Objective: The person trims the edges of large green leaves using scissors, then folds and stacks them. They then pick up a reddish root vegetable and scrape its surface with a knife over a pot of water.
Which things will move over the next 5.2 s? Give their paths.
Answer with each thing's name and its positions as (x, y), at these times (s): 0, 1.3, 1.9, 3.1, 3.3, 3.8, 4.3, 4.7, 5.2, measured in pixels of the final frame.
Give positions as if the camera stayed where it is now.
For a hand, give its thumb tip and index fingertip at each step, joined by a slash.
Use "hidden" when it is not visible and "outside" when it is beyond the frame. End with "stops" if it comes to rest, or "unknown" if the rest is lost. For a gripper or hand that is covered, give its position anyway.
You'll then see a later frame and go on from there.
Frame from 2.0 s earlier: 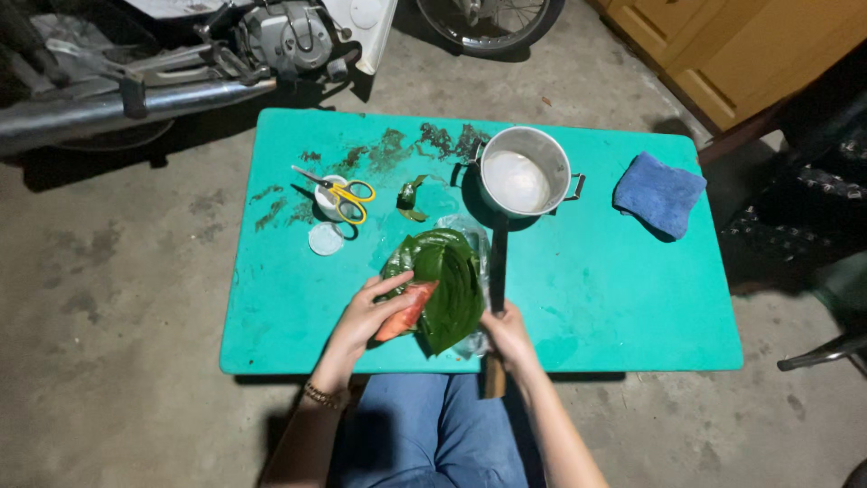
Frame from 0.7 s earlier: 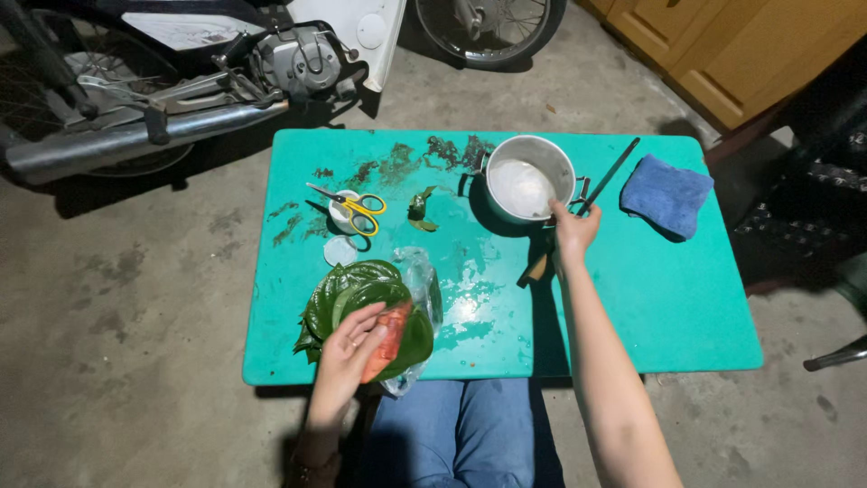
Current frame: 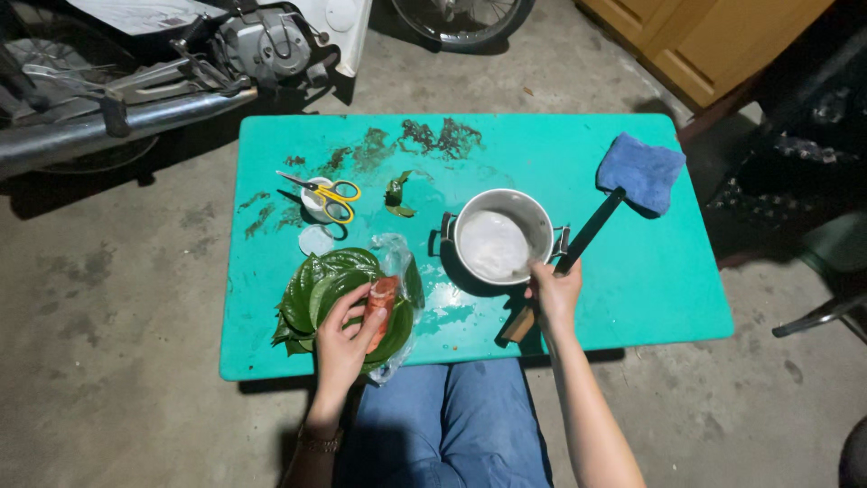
black knife with wooden handle: (566, 262) (491, 338) (503, 342) (587, 247) (577, 243) (594, 259) (607, 254) (606, 248) (599, 261)
reddish root vegetable: (379, 309) (467, 327) (509, 298) (573, 227) (559, 227) (547, 240) (549, 238) (558, 241) (539, 251)
left hand: (381, 315)/(370, 287) (453, 301)/(480, 302) (497, 284)/(506, 259) (571, 219)/(561, 177) (564, 220)/(553, 177) (539, 231)/(532, 193) (553, 240)/(544, 194) (555, 239)/(554, 206) (533, 243)/(536, 221)
right hand: (532, 260)/(552, 250) (509, 374)/(505, 333) (506, 372)/(528, 320) (587, 264)/(597, 228) (576, 261)/(584, 224) (610, 262)/(587, 244) (622, 243)/(593, 240) (619, 246)/(598, 231) (610, 257)/(596, 245)

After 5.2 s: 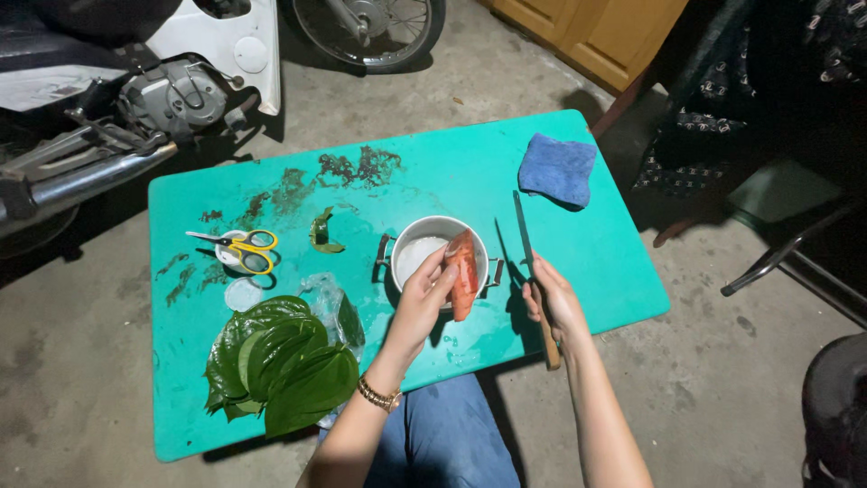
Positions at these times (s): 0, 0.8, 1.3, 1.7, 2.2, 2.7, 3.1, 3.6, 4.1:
black knife with wooden handle: (531, 268) (479, 289) (481, 304) (462, 306) (461, 282) (467, 271) (541, 283) (543, 286) (474, 300)
reddish root vegetable: (462, 274) (454, 280) (457, 306) (455, 302) (456, 300) (449, 298) (455, 300) (457, 301) (455, 309)
left hand: (453, 268)/(456, 243) (455, 298)/(449, 265) (445, 300)/(458, 291) (448, 305)/(458, 292) (448, 300)/(457, 280) (448, 294)/(453, 268) (440, 295)/(455, 276) (444, 296)/(458, 277) (452, 300)/(460, 284)
right hand: (539, 263)/(527, 252) (488, 321)/(494, 271) (479, 332)/(498, 275) (463, 334)/(477, 277) (464, 311)/(472, 274) (469, 304)/(474, 268) (552, 273)/(531, 288) (551, 270)/(531, 275) (482, 329)/(486, 282)

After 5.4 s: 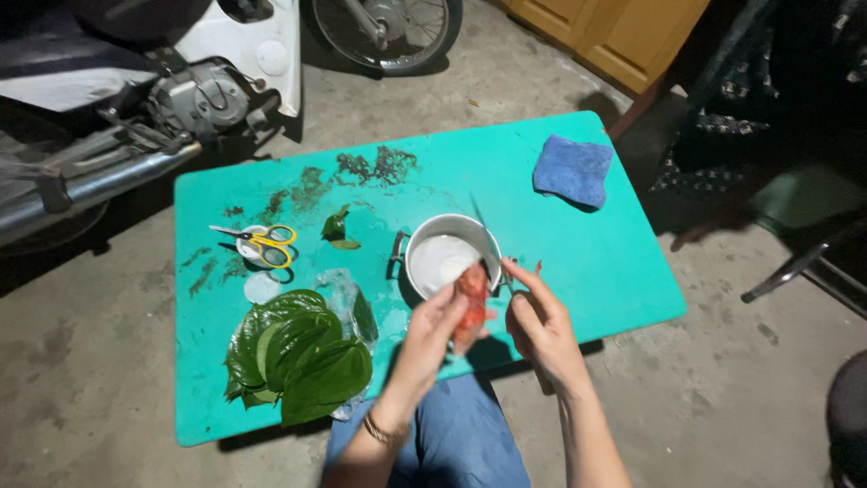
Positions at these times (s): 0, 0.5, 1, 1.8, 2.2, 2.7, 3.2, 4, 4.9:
black knife with wooden handle: (508, 282) (492, 275) (498, 285) (487, 277) (487, 267) (537, 266) (535, 276) (492, 291) (481, 279)
reddish root vegetable: (470, 305) (475, 308) (475, 297) (478, 295) (481, 292) (484, 289) (477, 295) (470, 302) (478, 294)
left hand: (464, 302)/(477, 278) (475, 296)/(481, 288) (464, 285)/(483, 271) (473, 288)/(485, 275) (472, 280)/(488, 270) (471, 275)/(495, 259) (461, 283)/(481, 267) (466, 292)/(476, 284) (476, 298)/(481, 281)
right hand: (515, 301)/(507, 266) (497, 304)/(503, 256) (506, 316)/(503, 275) (491, 300)/(498, 260) (493, 292)/(499, 256) (545, 269)/(535, 254) (531, 285)/(534, 262) (498, 320)/(510, 276) (484, 307)/(493, 271)

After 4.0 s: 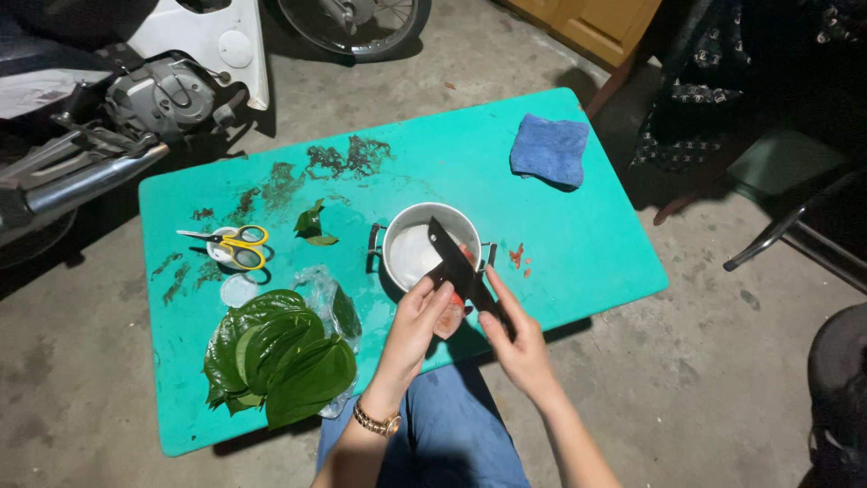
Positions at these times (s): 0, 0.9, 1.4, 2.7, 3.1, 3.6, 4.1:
black knife with wooden handle: (474, 287) (463, 274) (470, 260) (464, 312) (455, 315) (447, 297) (503, 293)
reddish root vegetable: (454, 298) (459, 291) (454, 289) (444, 273) (436, 269) (443, 276) (449, 281)
left hand: (449, 289)/(459, 280) (457, 296)/(462, 277) (466, 296)/(467, 278) (433, 280)/(439, 250) (431, 289)/(440, 274) (437, 299)/(441, 275) (429, 282)/(444, 254)
right hand: (482, 316)/(491, 270) (467, 303)/(475, 266) (475, 283)/(480, 259) (474, 349)/(479, 305) (461, 346)/(475, 291) (451, 330)/(464, 284) (515, 310)/(503, 277)

